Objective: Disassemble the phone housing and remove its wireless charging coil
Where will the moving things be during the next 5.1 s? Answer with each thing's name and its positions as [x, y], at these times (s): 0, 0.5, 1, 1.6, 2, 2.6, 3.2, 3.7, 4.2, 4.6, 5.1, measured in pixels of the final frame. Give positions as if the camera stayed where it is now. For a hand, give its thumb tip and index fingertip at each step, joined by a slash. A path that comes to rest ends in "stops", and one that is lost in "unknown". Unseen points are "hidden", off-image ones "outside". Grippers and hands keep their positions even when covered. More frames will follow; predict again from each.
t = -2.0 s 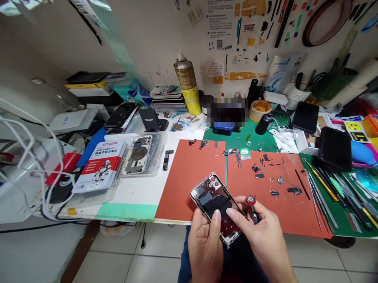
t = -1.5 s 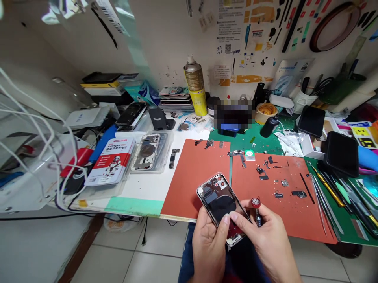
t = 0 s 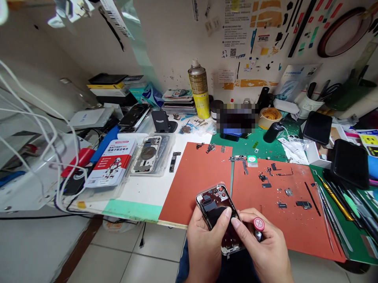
open silver phone housing: [221, 217] [225, 217] [229, 215] [229, 218] [227, 219] [228, 219] [233, 215] [236, 216] [237, 217] [236, 218] [232, 216]
red-capped precision screwdriver: [259, 228] [262, 225] [266, 220] [265, 222] [264, 227] [264, 228] [264, 216] [264, 214] [263, 213] [266, 214] [268, 231]
round wireless charging coil: [221, 218] [226, 215] [230, 212] [230, 215] [228, 217] [229, 217] [231, 216] [234, 218] [235, 218] [236, 219] [234, 215]
left hand: [228, 207]/[221, 203] [223, 202]/[224, 196] [228, 212]/[229, 197] [231, 220]/[229, 199] [223, 205]/[226, 192] [228, 206]/[230, 195] [232, 214]/[238, 208] [235, 223]/[239, 221] [239, 225]/[239, 228] [236, 216]/[239, 211] [233, 203]/[234, 193]
right hand: [234, 220]/[232, 228] [236, 219]/[237, 227] [240, 217]/[240, 222] [237, 225]/[239, 223] [234, 227]/[239, 230] [235, 226]/[240, 229] [235, 215]/[240, 203] [236, 215]/[242, 205] [235, 214]/[241, 208] [242, 215]/[245, 202] [242, 224]/[244, 216]

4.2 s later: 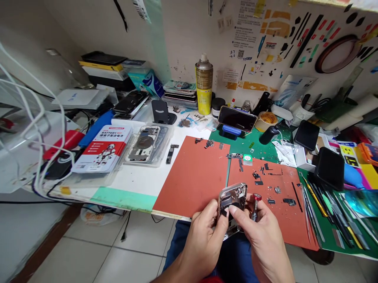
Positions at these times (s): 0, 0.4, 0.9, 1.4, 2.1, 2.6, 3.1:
red-capped precision screwdriver: [256, 205] [259, 206] [259, 221] [258, 214] [257, 215] [257, 216] [258, 223]
left hand: [234, 216]/[233, 218] [232, 207]/[235, 203] [230, 195]/[230, 187] [236, 215]/[236, 192] [237, 213]/[237, 191] [237, 211]/[234, 192] [230, 198]/[232, 193]
right hand: [232, 204]/[236, 200] [238, 206]/[240, 196] [237, 214]/[237, 209] [237, 211]/[234, 210] [238, 215]/[234, 210] [238, 215]/[236, 209] [237, 217]/[236, 217]

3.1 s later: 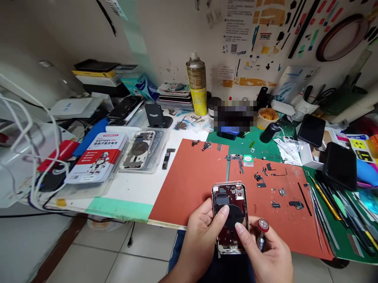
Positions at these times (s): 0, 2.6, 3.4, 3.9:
open silver phone housing: [230, 217] [244, 227] [246, 226] [247, 227]
red-capped precision screwdriver: [262, 231] hidden [264, 252] [263, 259]
round wireless charging coil: [232, 216] [243, 229] [246, 231] [246, 231]
left hand: [229, 205]/[232, 198] [243, 229]/[247, 218] [248, 239]/[246, 220] [248, 240]/[245, 219]

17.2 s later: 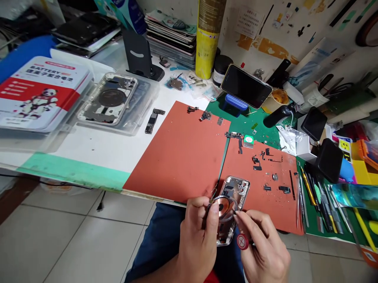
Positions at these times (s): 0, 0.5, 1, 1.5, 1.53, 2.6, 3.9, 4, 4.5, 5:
open silver phone housing: [229, 209] [231, 210] [234, 208] [235, 205] stops
red-capped precision screwdriver: [243, 241] [252, 235] [252, 243] [251, 235] [251, 235] [253, 224] [251, 220] [251, 220] [251, 224] [245, 214]
round wireless charging coil: [223, 208] [225, 211] [228, 207] [230, 200] stops
left hand: [213, 202]/[210, 209] [215, 209]/[210, 210] [218, 205]/[217, 208] [224, 199]/[223, 202] [224, 199]/[223, 203] [225, 200]/[225, 201] [225, 202]/[225, 202] [225, 202]/[226, 202] [224, 201]/[225, 202] [223, 207]/[226, 197]
right hand: [250, 228]/[238, 216] [246, 221]/[238, 213] [248, 226]/[241, 215] [262, 219]/[241, 214] [262, 219]/[241, 213] [252, 217]/[238, 215] [253, 217]/[237, 214] [254, 217]/[237, 215] [254, 221]/[237, 214] [252, 218]/[236, 215]

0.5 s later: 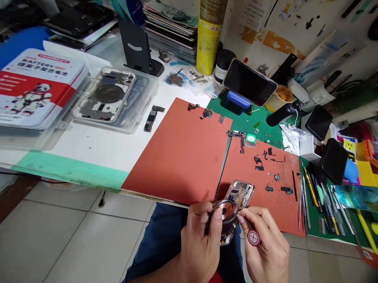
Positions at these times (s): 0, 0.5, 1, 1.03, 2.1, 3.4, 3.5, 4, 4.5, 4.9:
open silver phone housing: [232, 211] [235, 209] [237, 207] stops
red-capped precision screwdriver: [253, 237] [254, 245] [253, 237] [253, 237] [254, 226] [252, 221] [252, 221] [253, 226] [246, 215] [246, 215]
round wireless charging coil: [226, 211] [229, 208] [231, 201] stops
left hand: [215, 210]/[211, 210] [219, 206]/[218, 208] [225, 200]/[224, 204] [225, 200]/[224, 204] [226, 201]/[227, 203] [227, 203]/[227, 203] [227, 203]/[227, 203] [225, 202]/[227, 203] [224, 208]/[227, 198] [225, 208]/[228, 199]
right hand: [247, 222]/[240, 214] [249, 227]/[242, 216] [264, 221]/[242, 215] [264, 221]/[242, 215] [254, 218]/[239, 216] stops

